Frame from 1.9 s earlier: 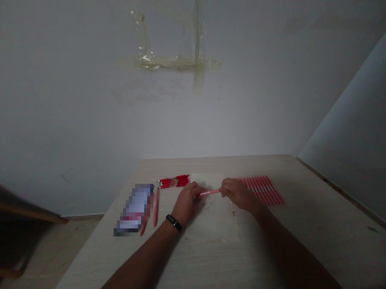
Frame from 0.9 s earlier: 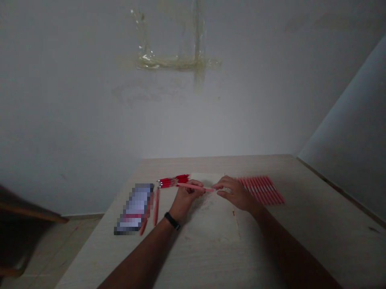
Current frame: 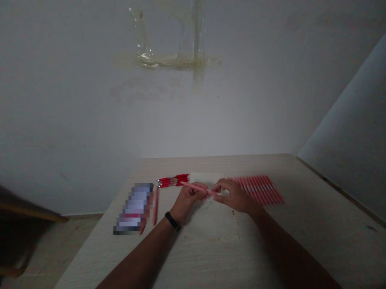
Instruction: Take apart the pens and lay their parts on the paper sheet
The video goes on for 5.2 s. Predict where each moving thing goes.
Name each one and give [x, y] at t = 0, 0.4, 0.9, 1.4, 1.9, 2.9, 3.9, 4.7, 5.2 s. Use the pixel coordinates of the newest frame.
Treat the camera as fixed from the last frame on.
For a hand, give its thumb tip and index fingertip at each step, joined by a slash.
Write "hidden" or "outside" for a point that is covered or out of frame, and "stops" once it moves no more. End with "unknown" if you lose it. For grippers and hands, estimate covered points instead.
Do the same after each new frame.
pink pen: [199, 188] [215, 184] [225, 180] [224, 182] [217, 177] [201, 185] [204, 187] [265, 174] [281, 189]
left hand: [207, 191]/[208, 191] [205, 190]/[202, 190] [208, 213]/[212, 198] [206, 212]/[211, 199] [211, 199]/[213, 189] [199, 183]/[201, 184] [202, 184]/[203, 188] [213, 211]/[217, 203] [213, 211]/[216, 203]
right hand: [214, 198]/[214, 194] [224, 181]/[223, 181] [226, 179]/[223, 182] [223, 181]/[223, 185] [220, 181]/[223, 181] [218, 191]/[217, 190] [216, 194]/[214, 191] [270, 178]/[268, 176] [286, 191]/[284, 193]

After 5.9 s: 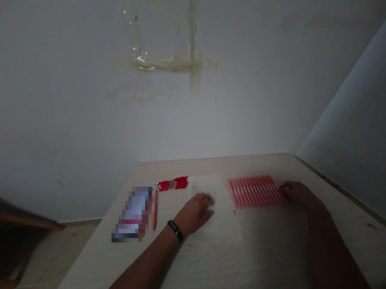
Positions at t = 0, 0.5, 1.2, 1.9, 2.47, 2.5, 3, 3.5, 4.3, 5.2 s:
pink pen: [155, 210] [155, 210] [155, 210] hidden hidden hidden hidden [199, 195] [199, 191] [209, 195]
left hand: [212, 214]/[216, 205] [212, 215]/[216, 206] [212, 215]/[217, 205] [180, 201]/[178, 193] [168, 200]/[166, 194] [167, 200]/[164, 193] [164, 205]/[164, 200] [192, 202]/[197, 198] [204, 192]/[200, 192] [207, 198]/[208, 201]
right hand: [281, 190]/[281, 192] [268, 179]/[268, 181] [233, 198]/[233, 197] [221, 196]/[221, 198] [217, 197]/[217, 199] [217, 196]/[217, 199] [218, 197]/[218, 199] [217, 196]/[215, 194] [212, 194]/[214, 198] [214, 195]/[216, 198]

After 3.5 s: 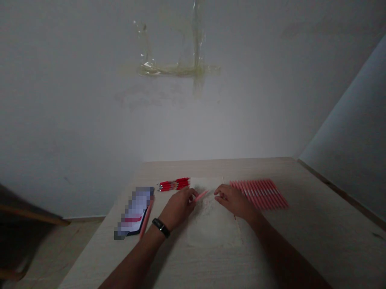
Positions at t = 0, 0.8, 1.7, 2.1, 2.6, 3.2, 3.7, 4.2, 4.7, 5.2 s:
pink pen: [200, 197] [200, 192] [210, 197] [210, 197] [210, 197] [210, 200] [212, 200] [222, 197] [221, 195] [218, 198]
thin white pen refill: hidden hidden hidden hidden hidden hidden [210, 200] [211, 193] [210, 190] [211, 200]
left hand: [193, 203]/[198, 199] [205, 194]/[201, 194] [208, 200]/[209, 202] [208, 200]/[208, 199] [209, 200]/[208, 197] [210, 203]/[211, 201] [207, 201]/[207, 202] [199, 196]/[203, 194] [207, 199]/[205, 194] [207, 202]/[208, 204]
right hand: [217, 198]/[215, 196] [213, 196]/[214, 200] [215, 197]/[217, 201] [216, 198]/[216, 197] [216, 198]/[214, 195] [214, 201]/[214, 201] [219, 201]/[212, 201] [225, 199]/[216, 196] [224, 199]/[216, 195] [222, 200]/[214, 199]

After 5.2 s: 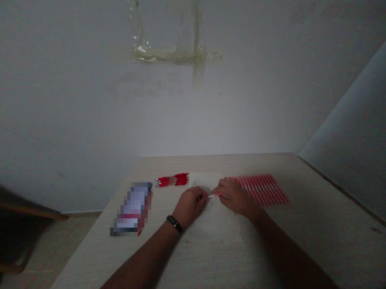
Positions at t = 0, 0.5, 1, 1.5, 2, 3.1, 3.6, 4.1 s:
pink pen: [218, 193] [217, 190] [224, 183] [229, 176] [221, 192] stops
right hand: [221, 196]/[213, 195] [218, 194]/[213, 196] [225, 186]/[220, 187] [231, 181]/[226, 177] [220, 194]/[219, 193] [220, 190]/[221, 192] [228, 192]/[228, 193] [225, 197]/[226, 197]

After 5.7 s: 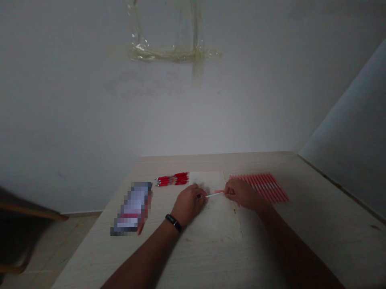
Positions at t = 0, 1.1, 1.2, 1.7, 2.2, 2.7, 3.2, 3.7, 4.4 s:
pink pen: [220, 191] [220, 191] [220, 191] [220, 191] [220, 191] [219, 192] [217, 191] [212, 192] [209, 195]
right hand: [228, 194]/[227, 195] [227, 195]/[228, 196] [227, 195]/[228, 195] [220, 195]/[222, 196] [226, 199]/[225, 200] [225, 194]/[226, 195] [216, 194]/[216, 192] [219, 189]/[220, 189] [215, 195]/[217, 196]

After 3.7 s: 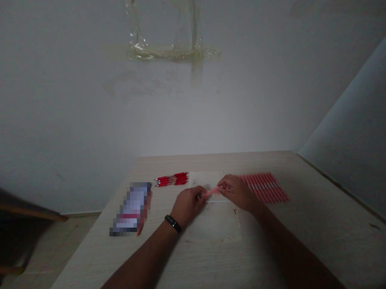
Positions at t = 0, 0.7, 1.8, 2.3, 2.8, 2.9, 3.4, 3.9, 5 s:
right hand: [219, 189]/[219, 189] [215, 195]/[217, 196] [216, 195]/[217, 195] [216, 194]/[218, 194] [215, 195]/[214, 194] [214, 196]/[213, 194] [215, 195]/[215, 193] [217, 192]/[220, 192] [216, 193]/[215, 188]

